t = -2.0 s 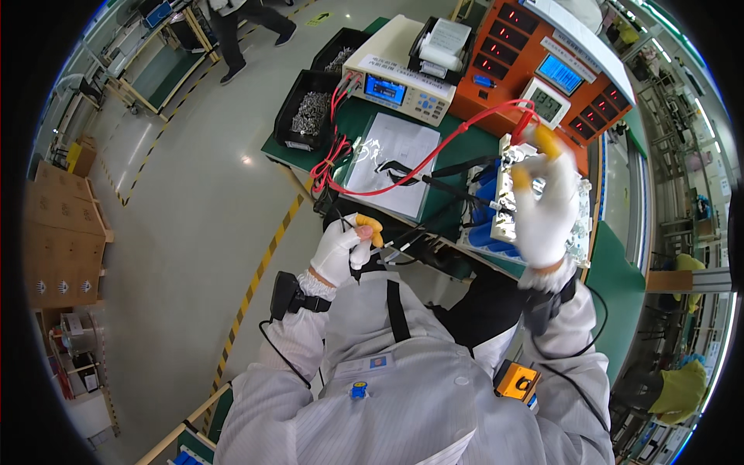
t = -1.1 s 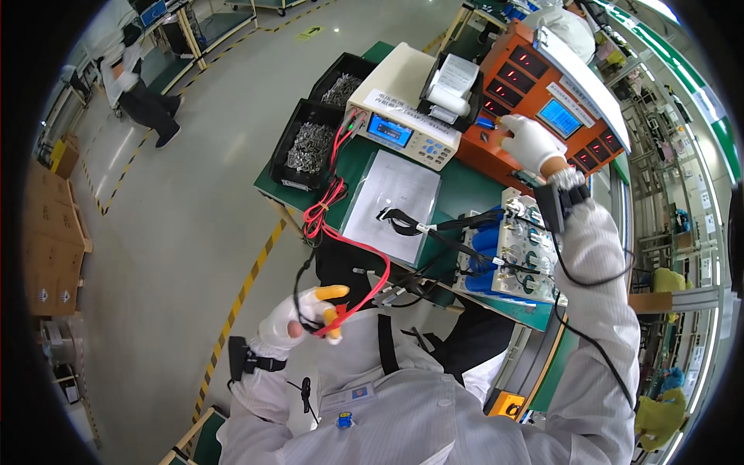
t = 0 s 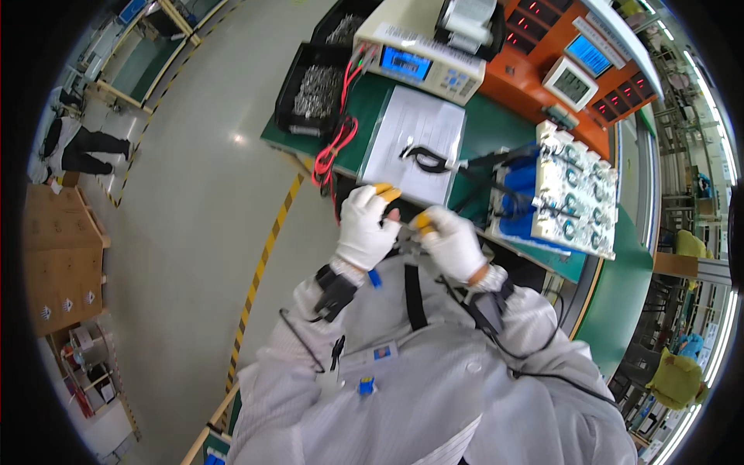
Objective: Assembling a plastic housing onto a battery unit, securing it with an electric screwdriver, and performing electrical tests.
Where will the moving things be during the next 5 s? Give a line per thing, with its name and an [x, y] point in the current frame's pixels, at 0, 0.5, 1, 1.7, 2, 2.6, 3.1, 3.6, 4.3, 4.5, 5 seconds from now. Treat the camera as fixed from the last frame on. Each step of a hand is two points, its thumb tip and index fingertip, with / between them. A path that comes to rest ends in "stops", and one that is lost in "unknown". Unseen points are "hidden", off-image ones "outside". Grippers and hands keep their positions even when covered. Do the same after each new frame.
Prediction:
small blue stamp: [374, 278] [370, 268] [377, 259] [443, 160] [432, 171] [424, 171] [432, 166] [479, 118] [529, 68] stops
left hand: [393, 212]/[393, 193] [374, 260]/[368, 242] [364, 231]/[382, 214] [404, 210]/[407, 186] [399, 211]/[403, 193] [400, 213]/[403, 196] [399, 211]/[402, 196] [393, 207]/[400, 188] [378, 203]/[385, 184] stops
right hand: [426, 229]/[421, 223] [390, 274]/[387, 256] [378, 271]/[381, 254] [436, 168]/[445, 154] [428, 178]/[435, 162] [425, 178]/[428, 162] [430, 175]/[437, 159] [549, 87]/[549, 81] [602, 133]/[599, 131] [600, 130]/[599, 129] [697, 105]/[689, 97]

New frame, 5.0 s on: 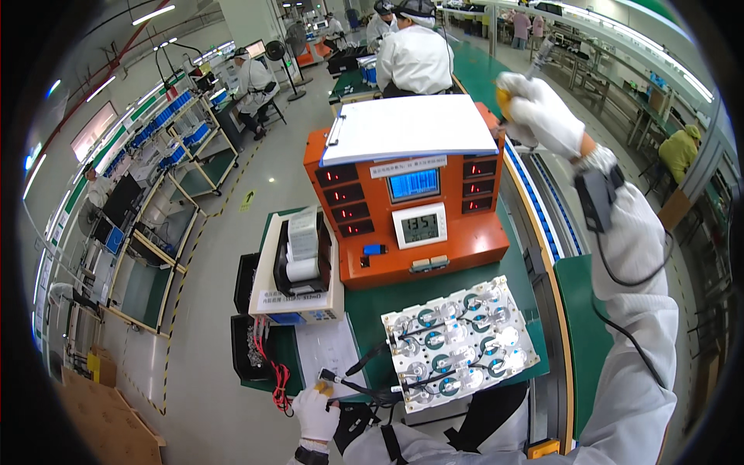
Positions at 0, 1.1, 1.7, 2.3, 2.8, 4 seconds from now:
pen: [535, 65] [431, 79] [431, 79] [434, 75] [481, 215] hidden
paper form in clear plastic sleeve: [330, 352] [330, 352] [330, 352] [330, 352] [330, 352] [524, 264]
left hand: [337, 405]/[330, 393] [336, 403]/[331, 391] [335, 402]/[330, 391] [334, 406]/[330, 390] [337, 404]/[329, 389] [522, 443]/[537, 427]
right hand: [510, 108]/[499, 112] [410, 98]/[414, 107] [410, 98]/[416, 110] [411, 92]/[417, 104] [513, 210]/[509, 210] [535, 398]/[529, 384]

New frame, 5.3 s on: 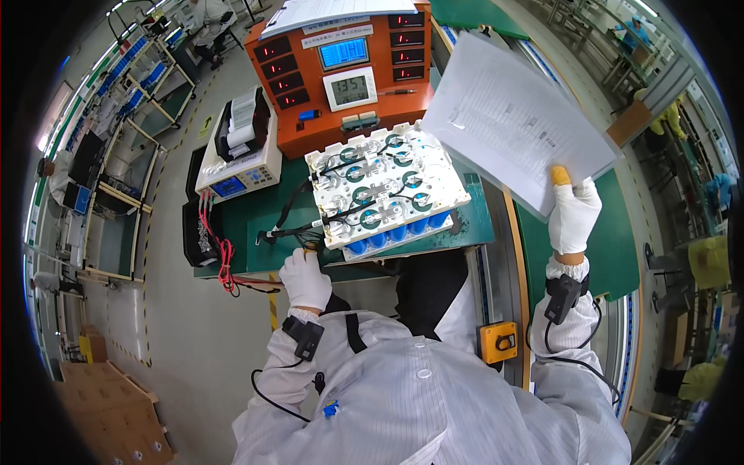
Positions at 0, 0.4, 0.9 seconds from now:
paper form in clear plastic sleeve: [518, 123] [523, 108] [511, 106]
right hand: [554, 171]/[556, 160] [563, 153]/[561, 149] [550, 147]/[548, 142]

